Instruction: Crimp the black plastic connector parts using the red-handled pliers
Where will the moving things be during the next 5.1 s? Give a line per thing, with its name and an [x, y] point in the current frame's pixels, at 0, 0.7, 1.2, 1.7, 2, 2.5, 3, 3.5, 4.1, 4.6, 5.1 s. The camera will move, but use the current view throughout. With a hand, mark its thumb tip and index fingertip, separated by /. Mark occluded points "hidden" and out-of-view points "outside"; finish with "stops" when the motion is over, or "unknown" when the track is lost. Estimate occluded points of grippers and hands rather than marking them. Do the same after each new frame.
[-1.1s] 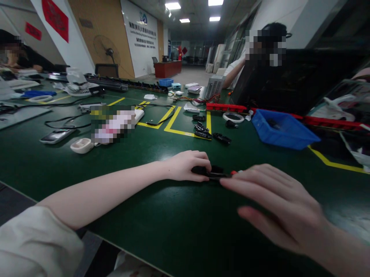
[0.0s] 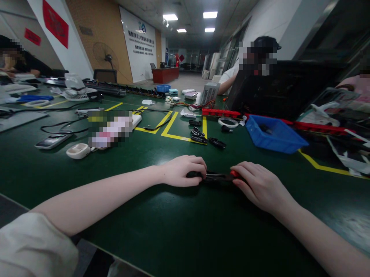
right hand: [233, 177]/[230, 171] [236, 175]/[232, 171] [240, 173]/[235, 167] [238, 166]/[233, 166] [235, 166]/[231, 164] [232, 168]/[230, 168] [230, 168]/[230, 172] [232, 167]/[231, 172] [222, 178]/[227, 171] [221, 176]/[231, 174] [223, 173]/[231, 174]

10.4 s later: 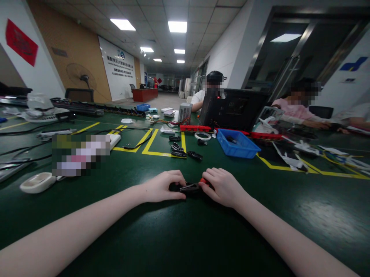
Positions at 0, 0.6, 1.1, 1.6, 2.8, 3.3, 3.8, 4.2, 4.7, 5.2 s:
left hand: [186, 198]/[186, 192] [186, 199]/[186, 192] [186, 200]/[187, 192] [186, 199]/[187, 191] [186, 197]/[186, 190] [186, 197]/[186, 190] [186, 197]/[186, 191] [186, 198]/[186, 190] [185, 194]/[186, 188] [184, 188]/[185, 188]
right hand: [199, 182]/[205, 184] [202, 179]/[207, 182] [202, 180]/[206, 181] [202, 180]/[207, 183] [205, 175]/[207, 181] stops

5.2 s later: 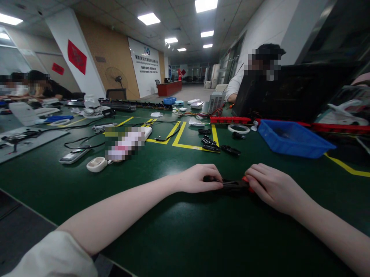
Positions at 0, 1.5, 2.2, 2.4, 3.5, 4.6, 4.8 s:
left hand: [223, 187]/[223, 187] [221, 185]/[222, 187] [220, 194]/[223, 191] [220, 198]/[222, 191] [223, 197]/[222, 190] [223, 194]/[213, 182] [223, 194]/[208, 184]
right hand: [246, 177]/[248, 183] [247, 191]/[244, 169] [251, 190]/[253, 169] [251, 188]/[256, 169] [251, 192]/[255, 176] [251, 188]/[252, 180] [253, 186]/[253, 181]

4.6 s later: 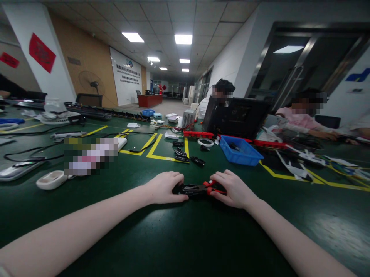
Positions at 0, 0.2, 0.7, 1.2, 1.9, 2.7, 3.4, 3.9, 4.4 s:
right hand: [209, 190]/[210, 184] [210, 189]/[211, 184] [209, 188]/[210, 184] [210, 188]/[212, 184] [210, 189]/[211, 185] [208, 199]/[211, 184] [210, 193]/[210, 176] [208, 196]/[211, 182] [207, 197]/[209, 183]

